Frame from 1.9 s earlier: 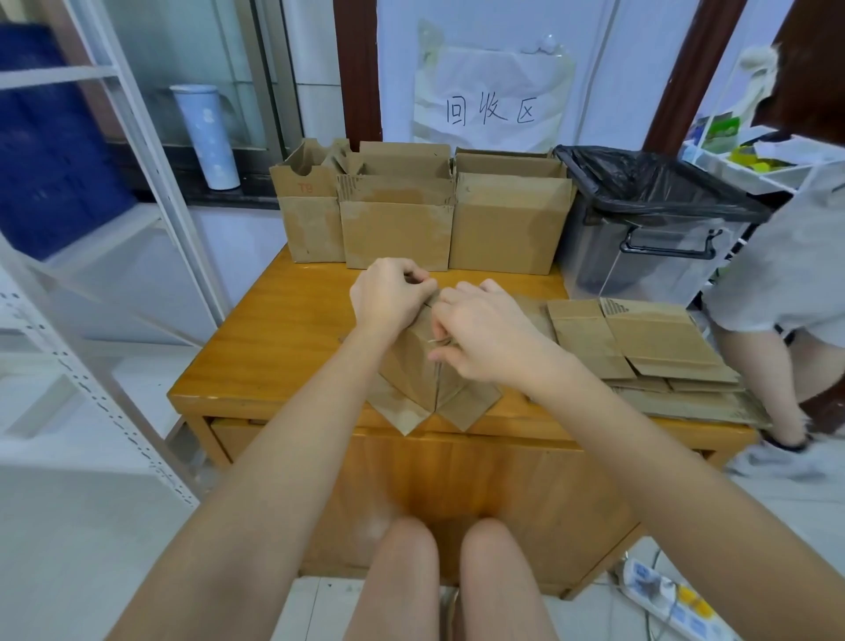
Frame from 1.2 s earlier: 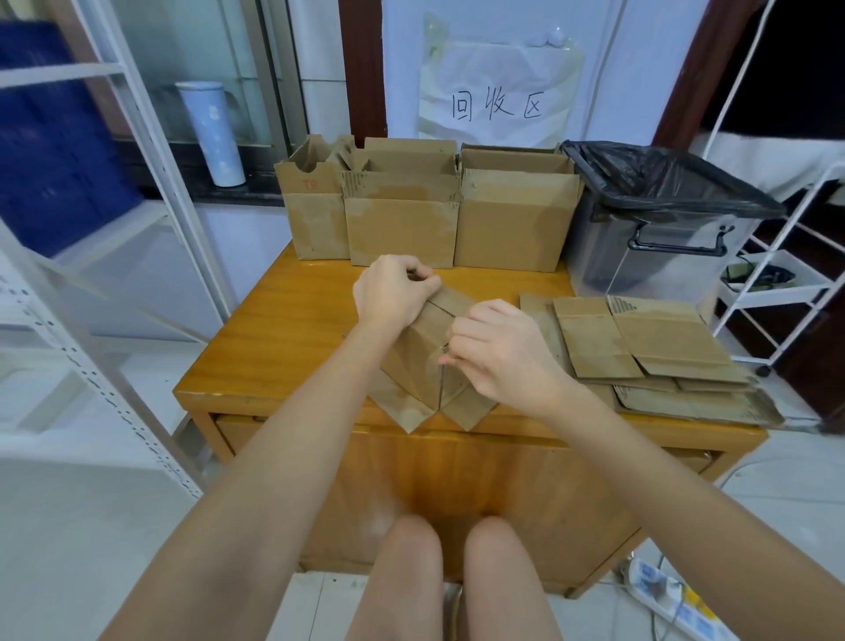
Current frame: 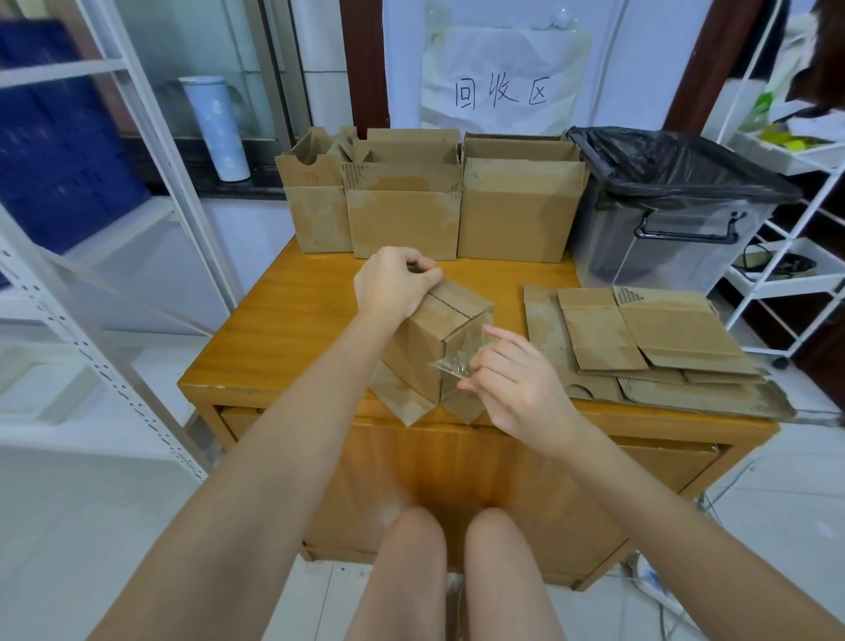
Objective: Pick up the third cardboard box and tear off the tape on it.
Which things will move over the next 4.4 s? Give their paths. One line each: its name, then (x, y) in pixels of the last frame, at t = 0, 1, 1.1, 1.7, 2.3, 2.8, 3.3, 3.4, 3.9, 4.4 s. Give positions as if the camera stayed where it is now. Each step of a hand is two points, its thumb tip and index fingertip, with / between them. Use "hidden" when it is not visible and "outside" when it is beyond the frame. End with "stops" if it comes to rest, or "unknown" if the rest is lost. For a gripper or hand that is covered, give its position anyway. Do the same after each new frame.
small brown cardboard box: (433, 342) (425, 343) (418, 340) (405, 339) (409, 338) (399, 320) stops
strip of clear packing tape: (457, 362) (506, 353) (504, 343) (522, 381) (521, 312) (528, 288) (568, 270) (569, 270) (551, 263) (555, 259)
left hand: (435, 264)/(434, 272) (429, 267)/(432, 276) (428, 268)/(433, 272) (432, 270)/(420, 274) (456, 223)/(448, 229) (497, 262)/(505, 242) (543, 249)/(544, 217) (560, 277)/(554, 246) (543, 274)/(553, 267) (567, 268)/(546, 252)
right hand: (463, 367)/(476, 377) (527, 366)/(535, 366) (528, 361)/(532, 358) (539, 358)/(526, 358) (526, 331)/(526, 292) (528, 317)/(529, 268) (570, 293)/(573, 264) (569, 289)/(569, 259) (556, 278)/(561, 255) (545, 282)/(546, 270)

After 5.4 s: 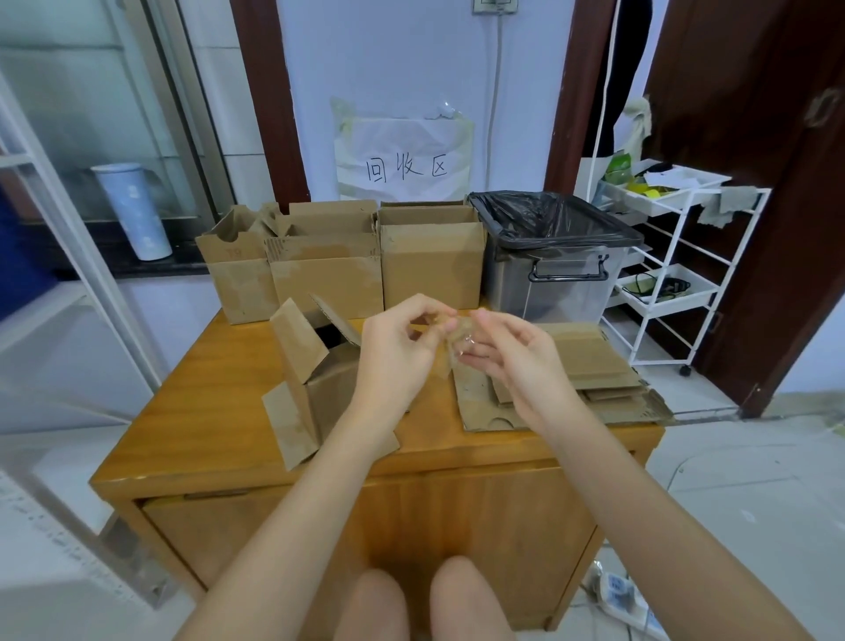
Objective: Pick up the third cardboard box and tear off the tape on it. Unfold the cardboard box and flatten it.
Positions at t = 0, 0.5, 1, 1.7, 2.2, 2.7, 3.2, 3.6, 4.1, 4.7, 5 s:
strip of clear packing tape: (462, 330) (477, 321) (464, 319) (507, 315) (542, 263) (571, 188) (563, 190) (546, 233) stops
left hand: (451, 320)/(458, 315) (465, 323)/(462, 310) (453, 329)/(457, 317) (504, 319)/(505, 309) (537, 272)/(532, 260) (568, 205)/(563, 198) (565, 200)/(561, 194) (543, 233)/(537, 229) (534, 210)/(532, 222) (426, 218)/(421, 226) (339, 270)/(338, 279)
right hand: (476, 314)/(462, 315) (490, 323)/(497, 302) (492, 312)/(508, 289) (511, 314)/(515, 301) (550, 266)/(546, 246) (574, 192)/(565, 191) (564, 195)/(562, 201) (549, 237)/(556, 241) (561, 215)/(563, 218) (443, 217)/(457, 218) (363, 271)/(378, 275)

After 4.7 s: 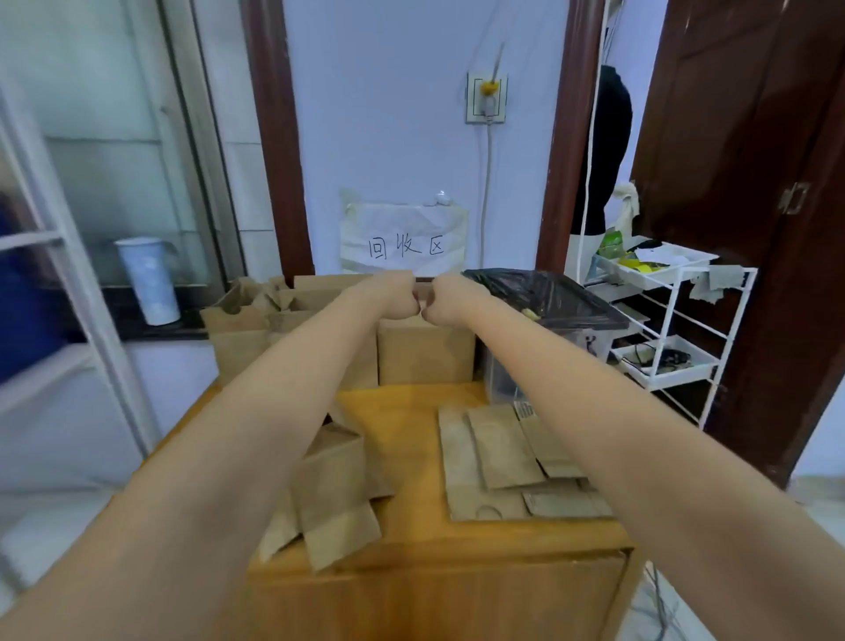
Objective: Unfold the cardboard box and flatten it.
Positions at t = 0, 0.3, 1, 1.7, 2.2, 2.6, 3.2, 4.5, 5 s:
small brown cardboard box: (327, 478) (327, 478) (306, 479) (337, 475) (349, 472) (353, 474) (354, 478) (350, 482) (346, 479)
left hand: (409, 304)/(404, 312) (322, 353)/(321, 361) (294, 402)/(298, 379) (332, 453)/(303, 436) (341, 456)/(317, 415) (348, 456)/(328, 415) (318, 490)/(323, 445) (324, 444)/(302, 421) (316, 468)/(298, 429)
right hand: (425, 305)/(436, 307) (344, 355)/(358, 361) (302, 396)/(313, 388) (337, 397)/(354, 394) (362, 401)/(357, 394) (346, 399)/(357, 403) (349, 406)/(359, 404) (349, 467)/(357, 405) (346, 469)/(347, 416)

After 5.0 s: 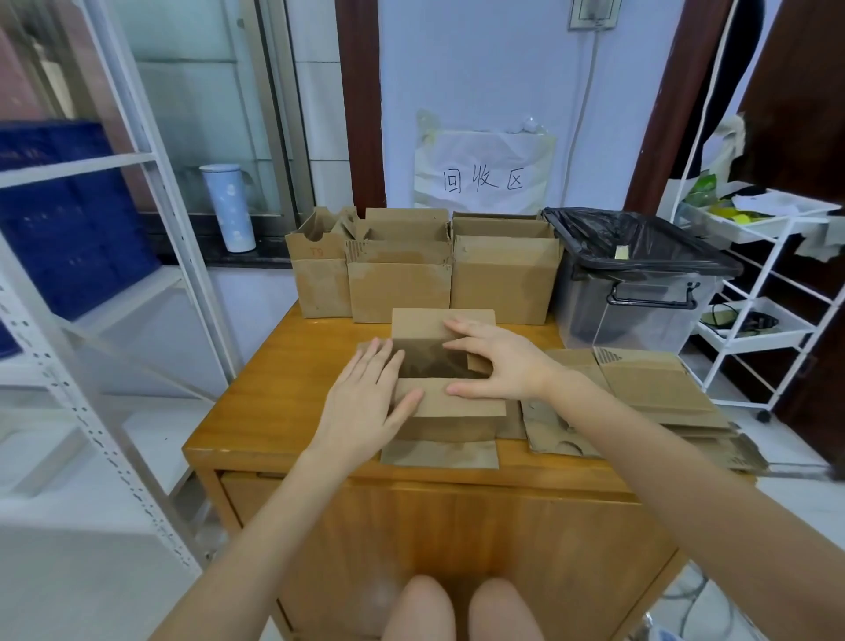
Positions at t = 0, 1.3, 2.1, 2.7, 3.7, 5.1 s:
small brown cardboard box: (442, 397) (442, 390) (440, 381) (427, 356) (416, 395) (400, 417)
left hand: (419, 382)/(395, 347) (411, 373)/(400, 333) (410, 417)/(370, 377) (421, 374)/(375, 326) (409, 373)/(398, 345) (399, 413)/(379, 377)
right hand: (445, 386)/(440, 340) (512, 377)/(519, 335) (473, 422)/(501, 376) (438, 377)/(481, 324) (426, 389)/(449, 348) (405, 407)/(409, 390)

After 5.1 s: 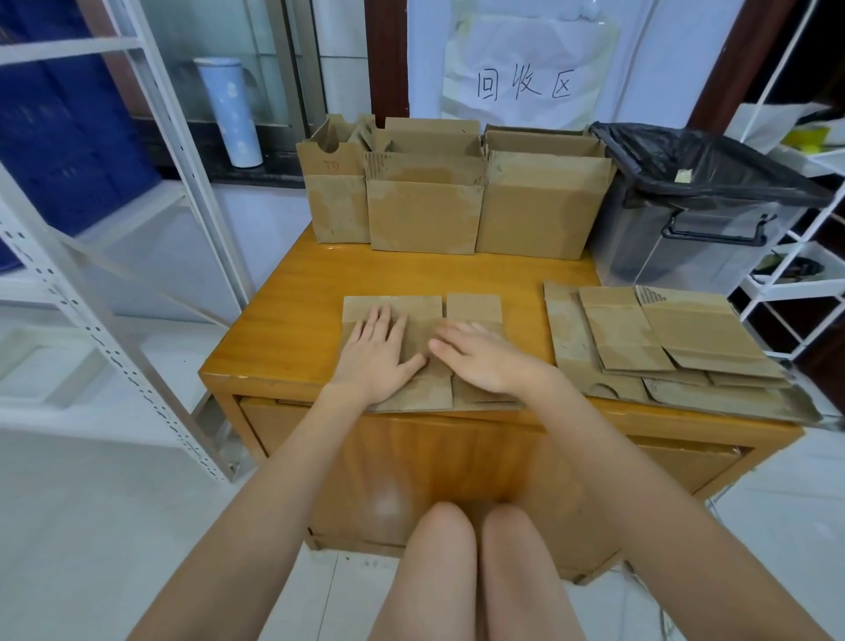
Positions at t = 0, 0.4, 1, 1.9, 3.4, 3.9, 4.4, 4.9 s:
small brown cardboard box: (425, 352) (424, 353) (424, 358) (571, 308) (655, 326) (672, 325) stops
left hand: (423, 348)/(401, 308) (424, 347)/(403, 311) (411, 353)/(381, 329) (588, 318)/(523, 274) (636, 310)/(604, 303) (550, 264)/(526, 238) (516, 247)/(492, 212) (508, 241)/(473, 207)
right hand: (432, 341)/(434, 324) (434, 346)/(438, 316) (448, 354)/(488, 338) (599, 301)/(646, 296) (681, 318)/(694, 315) (597, 265)/(605, 267) (566, 241)/(591, 227) (559, 237)/(602, 216)

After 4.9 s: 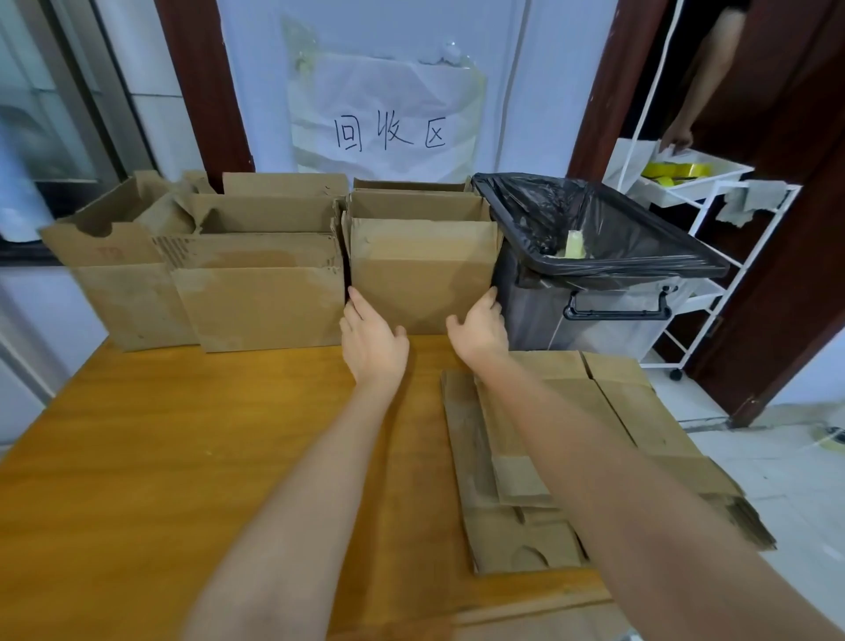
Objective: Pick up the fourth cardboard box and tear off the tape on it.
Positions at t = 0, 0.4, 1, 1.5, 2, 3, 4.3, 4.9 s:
larger brown cardboard box: (421, 274) (423, 279) (407, 283) (398, 284) (385, 287) (423, 284) (364, 307) (367, 363)
left hand: (393, 325)/(343, 287) (399, 312)/(346, 291) (368, 310)/(326, 277) (345, 315)/(314, 278) (353, 331)/(298, 293) (405, 392)/(282, 267) (370, 398)/(261, 303) (348, 385)/(286, 339)
right hand: (453, 314)/(498, 284) (429, 315)/(498, 286) (417, 318)/(488, 290) (414, 322)/(472, 295) (420, 332)/(479, 296) (472, 339)/(564, 279) (389, 408)/(455, 358) (404, 380)/(443, 310)

